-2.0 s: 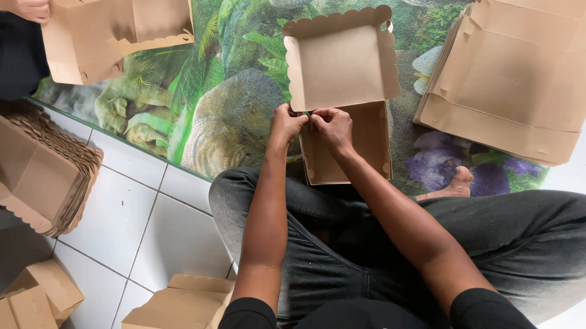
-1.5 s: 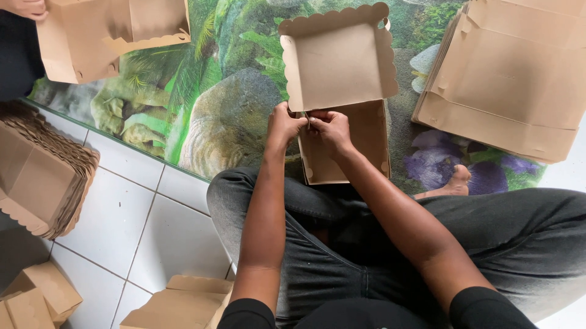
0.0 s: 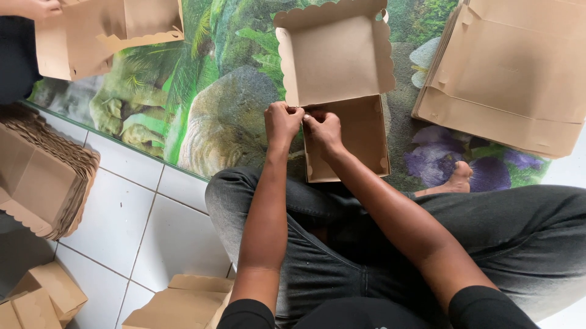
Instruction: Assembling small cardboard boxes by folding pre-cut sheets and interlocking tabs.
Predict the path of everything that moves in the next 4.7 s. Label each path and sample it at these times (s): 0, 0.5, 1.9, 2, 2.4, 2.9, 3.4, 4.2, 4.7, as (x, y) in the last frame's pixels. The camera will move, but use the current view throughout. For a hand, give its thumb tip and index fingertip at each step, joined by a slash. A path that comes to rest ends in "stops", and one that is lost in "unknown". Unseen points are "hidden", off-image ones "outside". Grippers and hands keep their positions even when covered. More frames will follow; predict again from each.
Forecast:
left hand: (297, 111)/(297, 115) (307, 117)/(306, 125) (286, 35)/(269, 22) (284, 38)/(271, 29) (279, 41)/(279, 41) (275, 46)/(262, 36) (296, 49)/(288, 44) (285, 40)/(292, 41) (297, 43)/(278, 24)
right hand: (302, 115)/(307, 115) (313, 125)/(306, 125) (408, 10)/outside (402, 16)/outside (413, 13)/outside (412, 10)/outside (392, 23)/(420, 25) (403, 18)/(406, 23) (422, 1)/(403, 10)

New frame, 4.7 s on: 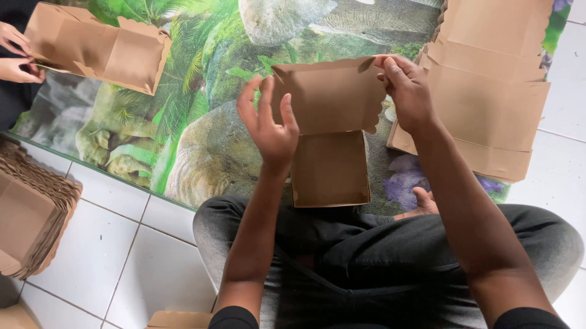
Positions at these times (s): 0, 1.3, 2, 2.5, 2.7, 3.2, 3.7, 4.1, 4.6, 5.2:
left hand: (285, 94)/(269, 79) (365, 83)/(366, 83) (366, 85)/(365, 83) (366, 86)/(366, 82) (368, 86)/(368, 83) (366, 89)/(368, 81) (368, 85)/(367, 81) (363, 89)/(366, 84) (370, 88)/(372, 88) (363, 88)/(367, 89)
right hand: (388, 61)/(373, 67) (370, 78)/(381, 61) (370, 81)/(378, 70) (368, 82)/(375, 74) (371, 81)/(374, 74) (372, 79)/(372, 74) (374, 81)/(371, 74) (373, 79)/(369, 72) (378, 88)/(372, 74) (378, 89)/(372, 78)

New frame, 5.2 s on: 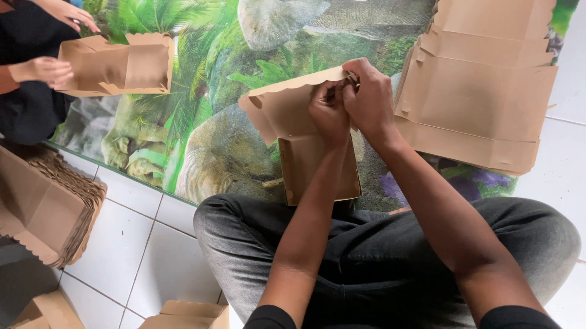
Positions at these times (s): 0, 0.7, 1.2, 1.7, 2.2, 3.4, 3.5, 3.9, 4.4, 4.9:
brown cardboard box with scalloped lid: (308, 132) (314, 129) (293, 131) (291, 128) (295, 126) stops
left hand: (340, 83)/(344, 84) (253, 116)/(251, 112) (236, 113)/(231, 102) (241, 111)/(234, 103) (246, 111)/(236, 100) (252, 111)/(239, 103) (251, 110)/(238, 102) (252, 112)/(239, 102) (247, 113)/(242, 106) (247, 112)/(245, 114)
right hand: (352, 83)/(345, 73) (363, 74)/(362, 65) (263, 118)/(269, 107) (256, 107)/(255, 108) (260, 107)/(265, 103) (252, 110)/(258, 109) (251, 113)/(255, 111) (243, 114)/(256, 108) (242, 114)/(259, 103) (253, 112)/(267, 112)

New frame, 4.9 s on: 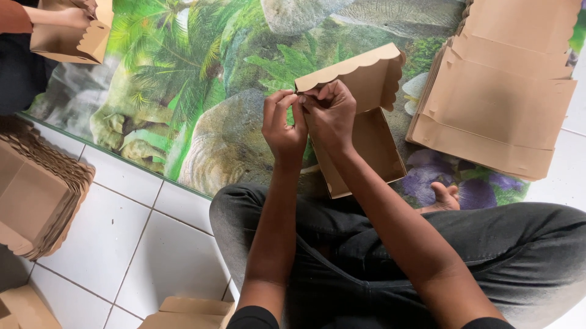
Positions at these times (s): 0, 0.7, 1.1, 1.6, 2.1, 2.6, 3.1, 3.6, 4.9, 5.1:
brown cardboard box with scalloped lid: (353, 116) (354, 115) (354, 122) (346, 116) (347, 124) (344, 125) (344, 124) (344, 125) (349, 146) (348, 148)
left hand: (300, 96)/(299, 97) (301, 98)/(293, 85) (301, 105)/(297, 95) (291, 98)/(292, 87) (295, 148)/(298, 119) (309, 136)/(302, 141) (312, 141)/(301, 142) (315, 143)/(305, 143) (320, 114)/(321, 114) (319, 113)/(320, 116)
right hand: (300, 97)/(317, 98) (309, 95)/(324, 97) (401, 92)/(424, 85) (410, 80)/(402, 69) (386, 150)/(400, 125) (383, 140)/(391, 141) (375, 152)/(389, 146) (372, 153)/(384, 147) (369, 111)/(370, 109) (366, 110)/(371, 112)

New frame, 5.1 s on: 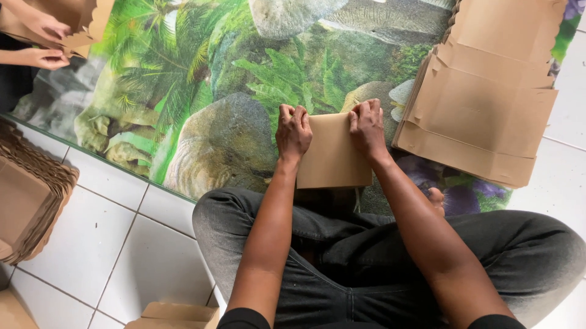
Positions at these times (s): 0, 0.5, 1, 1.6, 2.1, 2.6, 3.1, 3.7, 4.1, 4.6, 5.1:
brown cardboard box with scalloped lid: (333, 151) (332, 152) (331, 153) (304, 154) outside outside outside outside outside hidden hidden
left hand: (304, 116)/(305, 119) (303, 115)/(303, 112) (302, 146)/(295, 143) (269, 150)/(276, 145) outside outside outside outside outside (369, 190)/(364, 168) (361, 181)/(358, 169)
right hand: (351, 113)/(355, 115) (361, 110)/(356, 110) (363, 148)/(367, 139) (353, 140)/(354, 151) outside outside outside/(154, 307) outside (235, 263)/(227, 246) (441, 134)/(446, 109) (433, 169)/(436, 110)

